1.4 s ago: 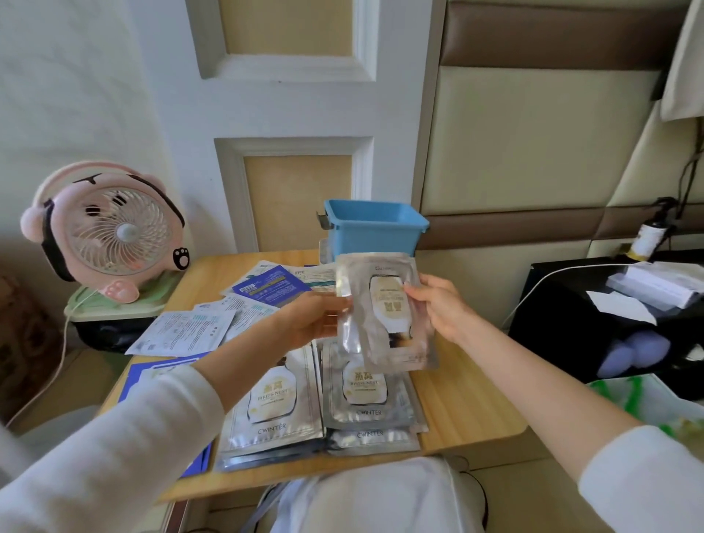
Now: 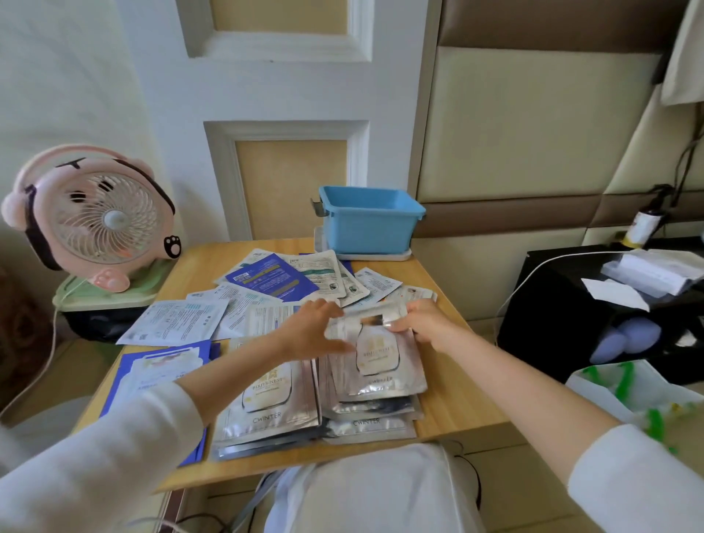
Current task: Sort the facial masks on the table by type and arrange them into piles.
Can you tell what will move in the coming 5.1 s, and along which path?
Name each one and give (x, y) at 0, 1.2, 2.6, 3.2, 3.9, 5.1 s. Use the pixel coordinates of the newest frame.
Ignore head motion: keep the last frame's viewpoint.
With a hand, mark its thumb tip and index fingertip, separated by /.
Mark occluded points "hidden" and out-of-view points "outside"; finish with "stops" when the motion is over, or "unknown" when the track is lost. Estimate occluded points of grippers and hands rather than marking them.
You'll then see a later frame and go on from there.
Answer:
silver mask packet with bottle print: (375, 354) (356, 376) (370, 390) (370, 390) (370, 390) (361, 374)
stack of silver mask packets: (372, 411) (372, 411) (372, 411) (372, 411) (372, 411) (372, 395)
blue illustrated mask packet: (277, 319) (289, 317) (372, 352) (392, 328) (422, 323) (337, 291)
left hand: (351, 348)/(343, 314) (346, 377)/(359, 347) (371, 330)/(355, 323) (373, 383)/(383, 347) (330, 285)/(328, 281) (386, 418)/(375, 349)
right hand: (383, 329)/(390, 322) (325, 311)/(344, 296) (359, 313)/(351, 305) (401, 309)/(404, 310) (442, 312)/(432, 303) (371, 319)/(383, 337)

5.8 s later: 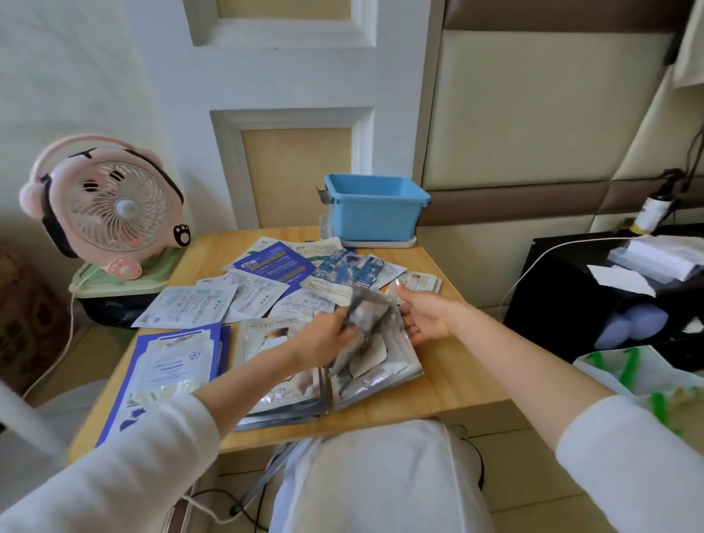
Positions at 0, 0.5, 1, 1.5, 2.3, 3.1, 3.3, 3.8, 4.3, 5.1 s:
silver mask packet with bottle print: (371, 335) (369, 334) (358, 287) (252, 353) (238, 345) (256, 351) (316, 344) stops
stack of silver mask packets: (376, 363) (380, 371) (368, 315) (272, 386) (274, 408) stops
blue illustrated mask packet: (344, 275) (344, 275) (344, 275) (344, 275) (345, 265) (363, 369) stops
green illustrated mask packet: (352, 277) (352, 277) (352, 277) (352, 277) (352, 277) (352, 277) (347, 279) (327, 274) (359, 239) (445, 356)
green illustrated mask packet: (319, 249) (319, 249) (319, 249) (319, 249) (319, 249) (319, 249) (319, 249) (319, 249) (319, 249) (361, 272)
left hand: (357, 327)/(354, 337) (335, 392)/(331, 314) (268, 343)/(291, 343) (275, 353)/(242, 326) (288, 396)/(295, 339) (294, 377)/(293, 339) (318, 340)/(310, 313) (316, 290)/(311, 267) (352, 264)/(350, 265) (358, 296)/(360, 286)
right hand: (393, 288)/(380, 318) (374, 336)/(382, 324) (373, 284)/(369, 286) (286, 340)/(308, 308) (341, 288)/(343, 279) (357, 381)/(361, 384) (355, 299)/(346, 286) (339, 272)/(330, 274) (376, 205)/(374, 202) (443, 349)/(454, 342)

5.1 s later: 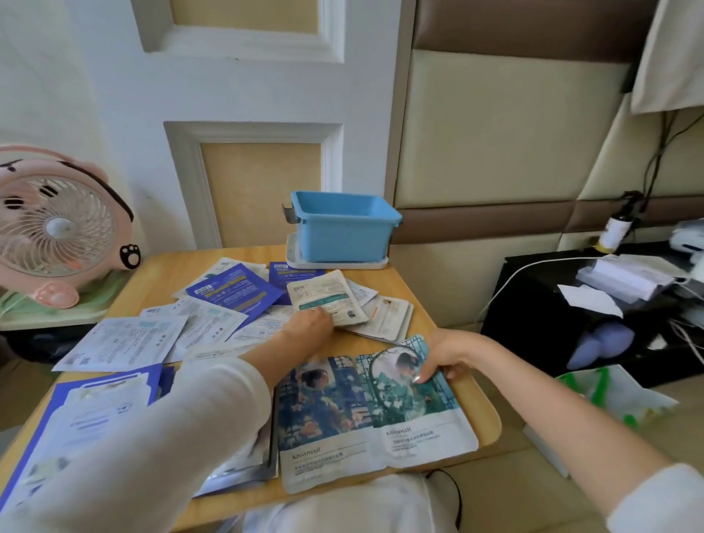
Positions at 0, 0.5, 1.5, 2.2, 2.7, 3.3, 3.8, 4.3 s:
green illustrated mask packet: (415, 402) (453, 451) stops
green illustrated mask packet: (327, 299) (377, 287) (417, 405) stops
orange illustrated mask packets: (383, 319) (383, 319) (383, 319) (342, 292) (349, 291) (340, 284) (367, 244) (360, 279)
left hand: (324, 325)/(326, 314) (334, 244)/(336, 255) (344, 346)/(360, 337) (336, 293)/(340, 290) (335, 288)/(322, 289) (312, 285)/(314, 284) (307, 236)/(333, 242) (354, 281)/(348, 278)
right hand: (415, 385)/(427, 376) (380, 280)/(380, 272) (401, 306)/(408, 303) (337, 315)/(336, 307) (377, 281)/(368, 284) (378, 282)/(372, 273) (373, 273)/(375, 267) (377, 269)/(374, 273)

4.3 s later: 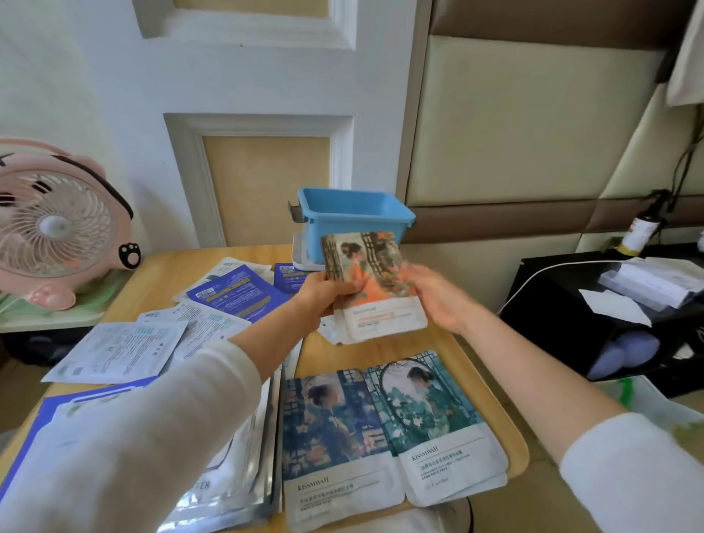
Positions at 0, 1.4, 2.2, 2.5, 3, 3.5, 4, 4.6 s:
orange illustrated mask packets: (373, 286) (396, 319) stops
white mask packet with teal label: (330, 329) (336, 277) (359, 313) (351, 307) (317, 309) (271, 321) (255, 372) (255, 372)
white mask packet with teal label: (114, 352) (114, 352) (114, 352) (114, 352) (114, 352) (114, 352) (67, 357) (279, 316)
royal blue mask packet: (239, 295) (239, 295) (238, 303) (186, 286) (186, 286) (165, 290) (141, 309) (141, 309)
left hand: (366, 288)/(358, 284) (300, 241)/(303, 241) (247, 297)/(230, 296) (319, 326)/(307, 286) (288, 318)/(284, 293) (225, 289)/(197, 280) (142, 331)/(143, 321) (280, 259)/(273, 270)
right hand: (391, 275)/(386, 278) (342, 329)/(363, 279) (379, 295)/(378, 286) (384, 302)/(385, 291) (370, 313)/(373, 293) (310, 344)/(310, 317) (318, 333)/(319, 306) (312, 306)/(305, 295)

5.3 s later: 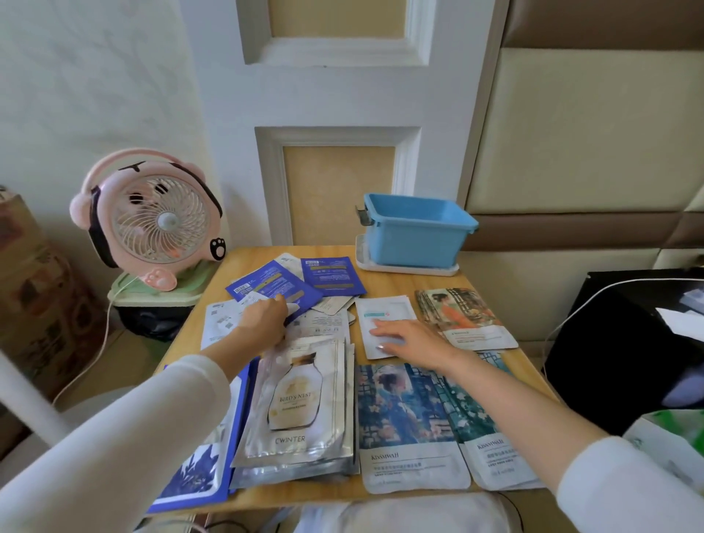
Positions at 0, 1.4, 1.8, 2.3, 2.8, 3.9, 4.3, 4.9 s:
white mask packet with teal label: (267, 307) (376, 324) (386, 333) (386, 333) hidden hidden hidden hidden
white mask packet with teal label: (223, 323) (237, 328) (223, 279) (376, 289) (389, 325) (396, 341) hidden hidden
white mask packet with teal label: (321, 326) (321, 326) (321, 326) (321, 326) (326, 326) (369, 282) (394, 321) (395, 328)
olive illustrated mask packet: (333, 304) (333, 304) (333, 304) (333, 304) (333, 304) (333, 304) (333, 304) (333, 273)
left hand: (279, 316)/(275, 305) (261, 326)/(199, 319) (216, 285)/(209, 284) (333, 285)/(343, 286) (330, 330)/(276, 296) (330, 293)/(342, 299) (326, 315)/(321, 296) (321, 280)/(320, 274)
right hand: (378, 347)/(371, 333) (373, 331)/(370, 295) (373, 326)/(373, 306) (388, 304)/(387, 290) (384, 332)/(382, 295) (382, 291)/(378, 280) (414, 317)/(413, 283) (368, 330)/(375, 296)

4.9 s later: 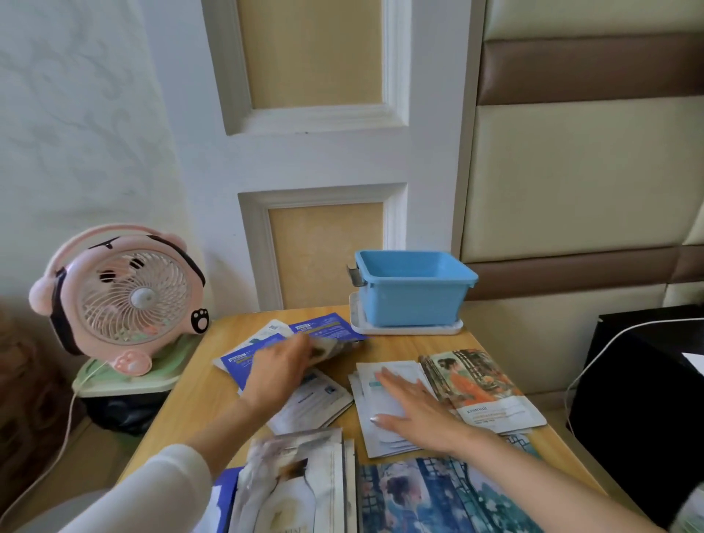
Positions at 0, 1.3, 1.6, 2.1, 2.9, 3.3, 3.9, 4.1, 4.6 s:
olive illustrated mask packet: (324, 348) (480, 389) (462, 387) stops
royal blue mask packet: (252, 358) (258, 354) (321, 335) (340, 330) outside outside outside stops
royal blue mask packet: (328, 329) (328, 329) (328, 329) (328, 333) (329, 339) (329, 337) (308, 326) (292, 355) (267, 377)
left hand: (311, 358)/(309, 352) (265, 376)/(264, 369) (272, 304)/(280, 317) (279, 293)/(313, 311) outside outside (250, 417)/(230, 356) (271, 376)/(231, 322) (231, 394)/(231, 378)
right hand: (370, 417)/(374, 370) (457, 393)/(449, 370) (412, 336)/(404, 334) (376, 342)/(367, 331) (359, 369)/(347, 356) (321, 371)/(337, 346) (317, 317)/(321, 332) (295, 295)/(309, 308) (281, 308)/(278, 314)

